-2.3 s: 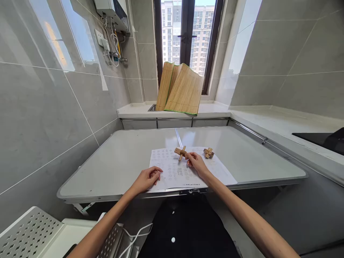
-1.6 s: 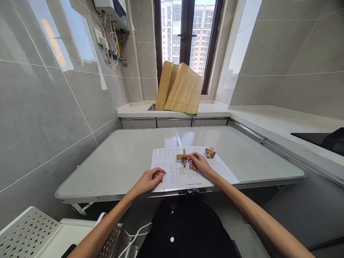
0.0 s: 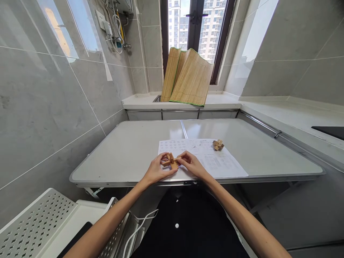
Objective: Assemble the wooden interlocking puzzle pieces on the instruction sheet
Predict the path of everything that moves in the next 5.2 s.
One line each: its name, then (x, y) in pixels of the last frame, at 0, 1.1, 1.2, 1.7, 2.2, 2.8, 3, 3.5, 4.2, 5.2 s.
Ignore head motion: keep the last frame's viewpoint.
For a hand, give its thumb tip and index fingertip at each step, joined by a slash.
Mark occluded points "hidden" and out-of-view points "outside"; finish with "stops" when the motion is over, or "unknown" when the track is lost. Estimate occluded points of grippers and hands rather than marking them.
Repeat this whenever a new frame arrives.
wooden cross puzzle: (170, 161) (170, 164) (170, 163) (166, 157) (171, 158) (177, 154) (176, 155) (171, 158) (169, 156) (174, 161)
left hand: (176, 171)/(171, 154) (175, 174)/(171, 158) (175, 173)/(171, 158) (171, 165)/(168, 151) (170, 161)/(171, 163) (177, 160)/(176, 159) (182, 167)/(168, 143) (180, 169)/(173, 147) (176, 167)/(172, 146) (184, 182)/(174, 144)
right hand: (179, 160)/(179, 160) (178, 164)/(180, 162) (178, 164)/(180, 162) (174, 160)/(175, 160) (173, 163)/(176, 163) (179, 161)/(176, 159) (178, 162)/(175, 161) (174, 165)/(172, 164) (173, 163)/(174, 166) (183, 166)/(179, 163)

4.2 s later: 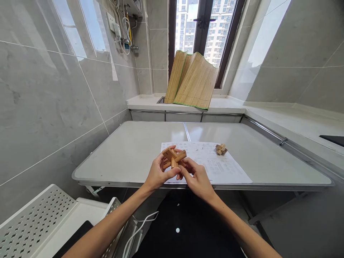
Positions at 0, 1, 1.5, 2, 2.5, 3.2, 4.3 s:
wooden cross puzzle: (174, 158) (179, 164) (182, 171) (183, 170) (181, 162) (177, 144) (181, 150)
flat notched wooden piece: hidden hidden hidden hidden hidden (164, 155) (167, 147)
left hand: (180, 170)/(176, 148) (188, 185)/(179, 146) (189, 186)/(189, 155) (189, 191)/(189, 153) (187, 182)/(190, 159) (167, 155)/(167, 152) (169, 146)/(168, 147)
right hand: (178, 165)/(178, 168) (187, 169)/(183, 165) (192, 164)/(194, 176) (190, 163)/(191, 176) (188, 155)/(185, 170) (181, 142)/(181, 151) (185, 142)/(184, 153)

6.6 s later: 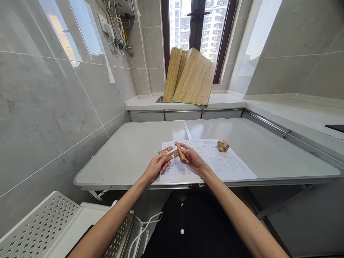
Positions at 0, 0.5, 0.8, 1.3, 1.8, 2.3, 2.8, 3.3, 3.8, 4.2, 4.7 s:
flat notched wooden piece: hidden (173, 153) (169, 154) (169, 156) (168, 156) (164, 152) (165, 151) (164, 151) hidden hidden hidden
flat slotted wooden piece: hidden (188, 146) (181, 151) (178, 158) (173, 160) (166, 156) (166, 155) (166, 155) hidden hidden hidden
small wooden burr puzzle: (223, 145) (223, 145) (223, 145) (223, 145) (223, 145) (223, 145) (223, 145) (217, 143) (167, 156) (169, 157) (171, 160)
left hand: (168, 154)/(171, 161) (166, 153)/(169, 159) (164, 154)/(163, 157) (166, 160)/(161, 165) (163, 158)/(161, 158) (163, 159)/(158, 152) (161, 159)/(158, 152) (161, 158)/(161, 154) (174, 159)/(172, 151) (177, 163)/(172, 150) (176, 168)/(173, 152)
right hand: (181, 150)/(176, 145) (187, 146)/(186, 142) (182, 151)/(183, 145) (179, 156)/(179, 152) (178, 154)/(177, 154) (175, 159)/(172, 156) (200, 146)/(196, 144) (219, 141)/(219, 145) (173, 157)/(172, 156) (177, 162)/(175, 160) (176, 163)/(174, 160)

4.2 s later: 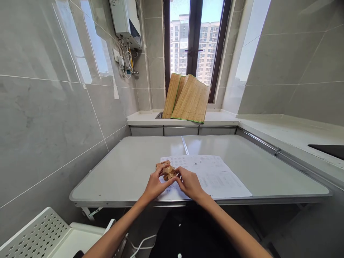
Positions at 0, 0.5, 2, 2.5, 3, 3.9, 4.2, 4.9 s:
light notched wooden block: hidden hidden hidden (177, 167) (175, 168) (180, 172) (175, 180) (171, 182)
light notched wooden block: hidden hidden hidden (167, 182) (165, 175) (169, 179) stops
left hand: (176, 179)/(172, 166) (175, 184)/(173, 167) (171, 184)/(167, 170) (169, 188)/(173, 180) (169, 178)/(167, 172) (167, 183)/(166, 183) (166, 181)/(164, 179) (152, 177)/(151, 177)
right hand: (176, 177)/(174, 176) (176, 179)/(173, 176) (175, 169)/(174, 166) (179, 170)/(178, 167) (178, 172)/(176, 169) (181, 172)/(181, 169) (179, 180)/(178, 177) (195, 180)/(195, 179)

